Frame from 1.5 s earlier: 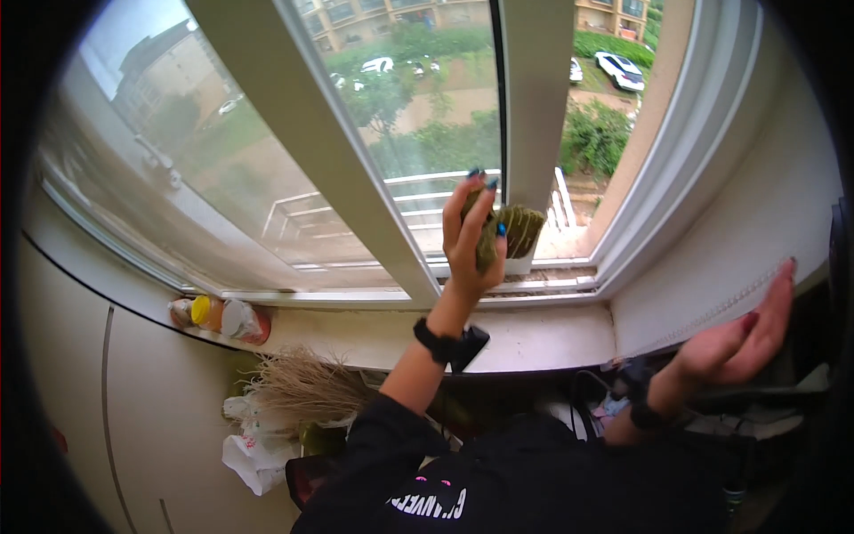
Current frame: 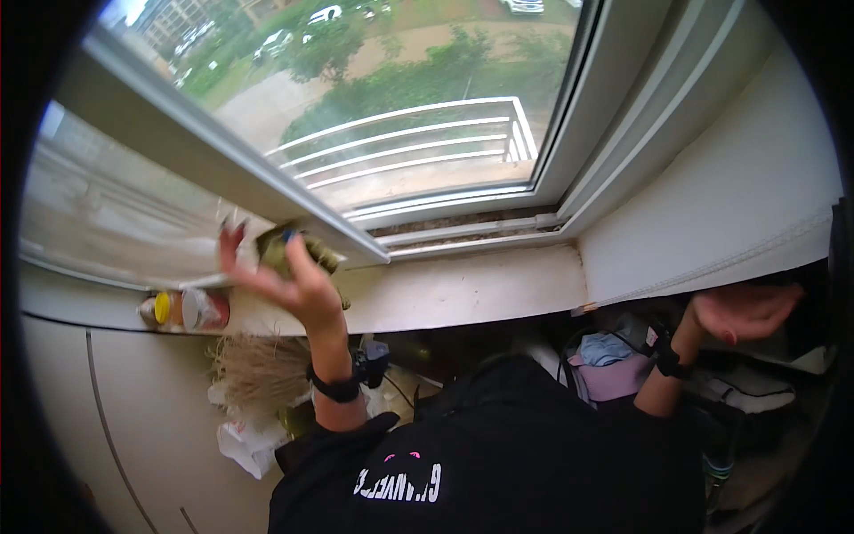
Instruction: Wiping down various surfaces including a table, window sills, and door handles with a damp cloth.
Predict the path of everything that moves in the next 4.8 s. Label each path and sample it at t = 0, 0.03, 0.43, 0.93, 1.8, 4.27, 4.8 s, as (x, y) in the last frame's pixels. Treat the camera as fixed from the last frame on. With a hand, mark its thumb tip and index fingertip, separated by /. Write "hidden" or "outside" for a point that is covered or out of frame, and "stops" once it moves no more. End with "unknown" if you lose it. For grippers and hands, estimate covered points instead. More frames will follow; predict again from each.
olive green cloth: (296, 254) (306, 249) (362, 233) (535, 229) (353, 518) outside outside
hazy sliding window panel: (140, 207) (140, 207) (217, 207) (370, 213) (257, 464) hidden hidden
left hand: (305, 250)/(251, 235) (305, 236)/(257, 213) (363, 217)/(317, 168) (586, 152)/(556, 116) (322, 516)/(339, 504) outside outside
right hand: (733, 343)/(793, 303) (737, 347)/(798, 307) (733, 331)/(798, 293) (740, 320)/(796, 283) (328, 484)/(328, 476) outside outside

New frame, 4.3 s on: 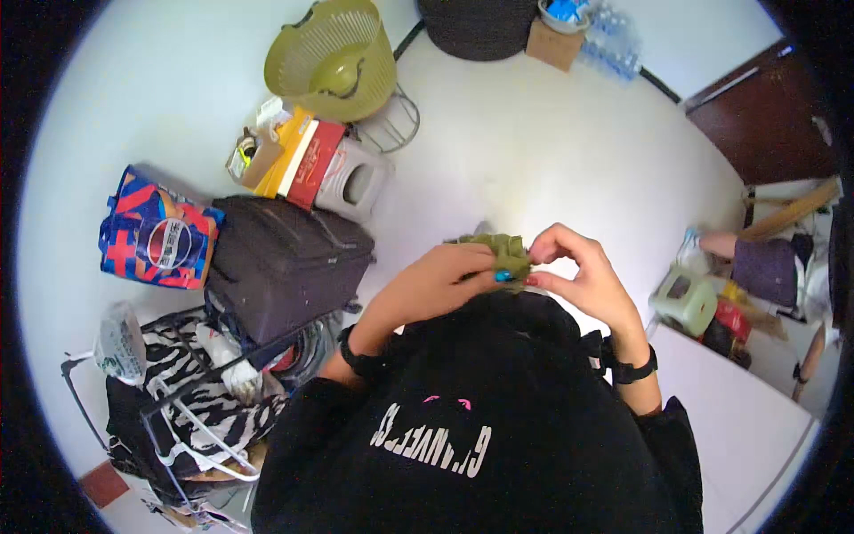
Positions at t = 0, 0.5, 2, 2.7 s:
olive green cloth: (496, 256) (599, 70) outside outside
left hand: (487, 277)/(485, 274) (580, 74)/(574, 75) outside outside
right hand: (530, 279)/(536, 260) (610, 84)/(610, 69) outside unknown

